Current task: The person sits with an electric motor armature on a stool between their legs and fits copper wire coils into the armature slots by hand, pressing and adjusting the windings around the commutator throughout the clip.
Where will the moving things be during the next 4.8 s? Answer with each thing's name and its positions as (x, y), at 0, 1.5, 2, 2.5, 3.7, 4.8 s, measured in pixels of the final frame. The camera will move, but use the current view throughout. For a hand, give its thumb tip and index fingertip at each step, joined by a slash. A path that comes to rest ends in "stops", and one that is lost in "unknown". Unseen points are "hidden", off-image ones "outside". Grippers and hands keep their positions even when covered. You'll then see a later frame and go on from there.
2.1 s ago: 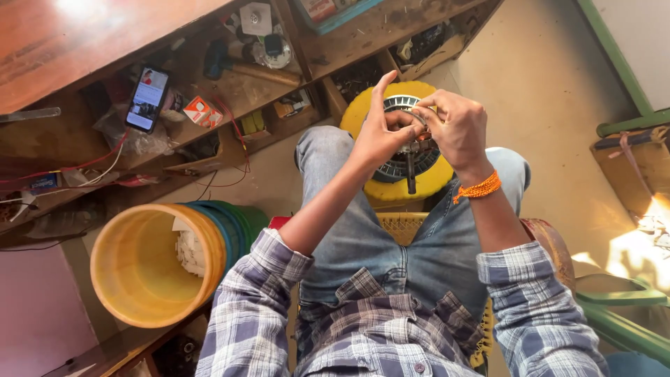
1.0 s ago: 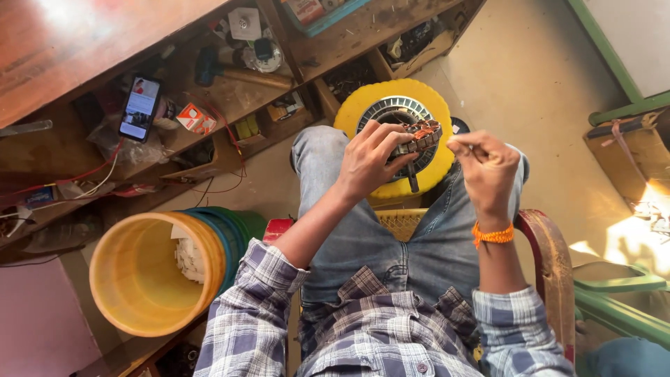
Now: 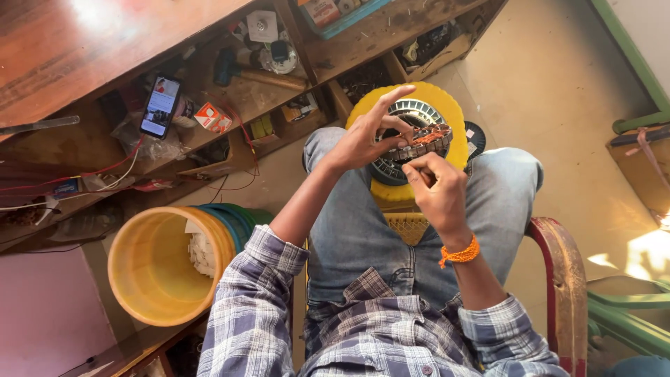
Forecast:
motor armature with copper windings and shaft: (417, 143) (414, 150) (415, 149) (420, 153) (414, 153) (409, 157)
left hand: (405, 144)/(407, 84) (420, 141)/(398, 82) (411, 164)/(417, 114) (422, 168)/(417, 151) (404, 153)/(416, 106) (420, 170)/(407, 150)
right hand: (408, 167)/(413, 168) (420, 128)/(425, 125) (421, 184)/(422, 188) (448, 148)/(451, 148) (412, 179)/(416, 181) (420, 131)/(422, 127)

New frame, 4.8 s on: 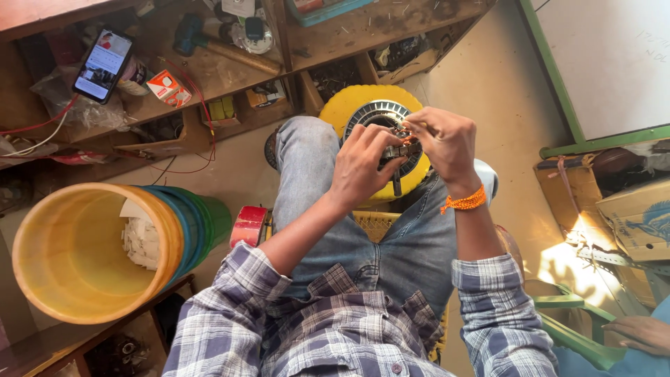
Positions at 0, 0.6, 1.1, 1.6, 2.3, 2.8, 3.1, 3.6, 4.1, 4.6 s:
left hand: (404, 160)/(395, 137) (394, 143)/(399, 79) (405, 170)/(412, 135) (407, 162)/(400, 146) (407, 162)/(399, 144) (410, 141)/(380, 94) (402, 144)/(397, 77) (393, 150)/(408, 91) (388, 152)/(401, 92) (409, 170)/(415, 136)
right hand: (408, 120)/(410, 117) (400, 150)/(405, 150) (428, 172)/(429, 175) (415, 134)/(418, 133) (416, 133)/(419, 132) (401, 121)/(406, 118) (409, 133)/(414, 133) (394, 176)/(397, 177) (391, 178)/(393, 177) (437, 174)/(439, 176)

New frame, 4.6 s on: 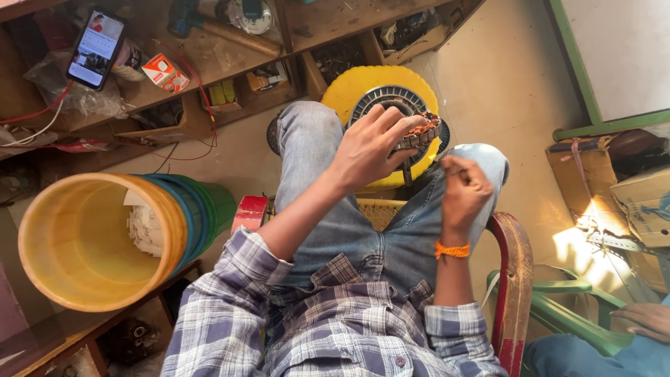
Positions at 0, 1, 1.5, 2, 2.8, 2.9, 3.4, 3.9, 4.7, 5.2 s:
left hand: (415, 157)/(422, 119) (415, 148)/(407, 130) (416, 148)/(409, 131) (417, 119)/(386, 70) (415, 160)/(423, 118) (420, 155)/(418, 129) (414, 153)/(406, 138) (409, 136)/(406, 66) (422, 170)/(431, 119) (417, 156)/(417, 119)
right hand: (445, 159)/(447, 161) (412, 108)/(417, 106) (420, 107)/(427, 108) (412, 93)/(421, 92) (430, 165)/(432, 168) (446, 155)/(450, 156) (422, 116)/(424, 114) (416, 125)/(419, 125) (439, 164)/(441, 167) (420, 125)/(423, 121)

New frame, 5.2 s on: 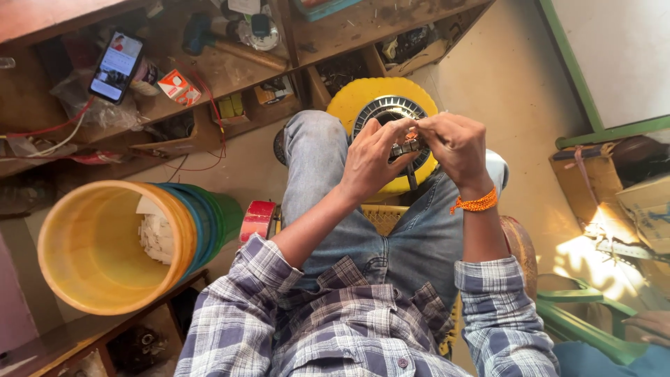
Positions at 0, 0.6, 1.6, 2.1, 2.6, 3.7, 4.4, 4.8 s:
motor armature with copper windings and shaft: (405, 142) (409, 131) (417, 139) (403, 137) (405, 132) (408, 130) (400, 127) (409, 128)
left hand: (415, 155)/(414, 118) (399, 138)/(410, 75) (419, 155)/(421, 123) (406, 158)/(412, 125) (406, 127)/(411, 61) (408, 145)/(401, 129) (411, 116)/(383, 59) (393, 128)/(403, 61)
right hand: (417, 125)/(419, 121) (407, 150)/(414, 150) (447, 139)/(452, 138) (418, 112)/(422, 109) (424, 123)/(430, 121) (461, 132)/(463, 130) (411, 92)/(415, 89) (401, 146)/(405, 144)

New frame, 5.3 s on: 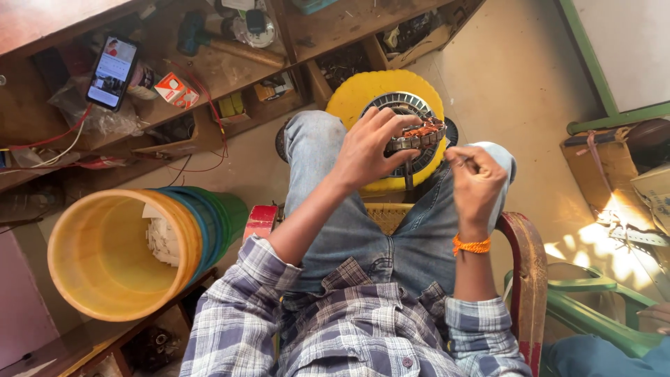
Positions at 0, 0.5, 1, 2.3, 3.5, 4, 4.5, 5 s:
motor armature with copper windings and shaft: (411, 137) (407, 138) (408, 140) (408, 143) (404, 141) (411, 143) (414, 142) (425, 127)
left hand: (416, 156)/(417, 121) (418, 153)/(407, 137) (414, 136)/(400, 67) (395, 142)/(408, 83) (418, 149)/(399, 125) (410, 139)/(411, 70) (399, 142)/(407, 91) (416, 155)/(422, 106)
right hand: (447, 152)/(452, 155) (431, 121)/(432, 119) (418, 118)/(421, 116) (407, 166)/(406, 161) (414, 117)/(420, 116) (419, 130)/(424, 130) (404, 162)/(408, 165) (415, 148)/(413, 148)

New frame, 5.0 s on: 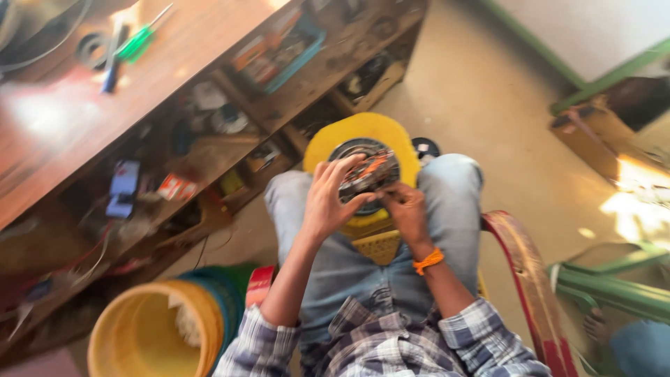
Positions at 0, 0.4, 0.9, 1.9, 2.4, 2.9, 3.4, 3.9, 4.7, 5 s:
motor armature with copper windings and shaft: (368, 173) (379, 168) (373, 174) (355, 160) (361, 169) (356, 169) (353, 169) (352, 170) (348, 171) (344, 173)
left hand: (371, 197)/(359, 157) (379, 187)/(384, 156) (376, 192)/(384, 158) (356, 179)/(361, 148) (363, 185)/(355, 162) (360, 186)/(354, 169) (359, 185)/(352, 170) (360, 185)/(350, 168) stops
right hand: (375, 189)/(374, 190) (388, 180)/(386, 182) (377, 191)/(374, 189) (368, 179)/(365, 182) (393, 195)/(394, 193) (377, 177)/(386, 172) (438, 124)/(441, 123) (439, 190)/(421, 171) (363, 173)/(362, 175) (360, 165)/(356, 166)

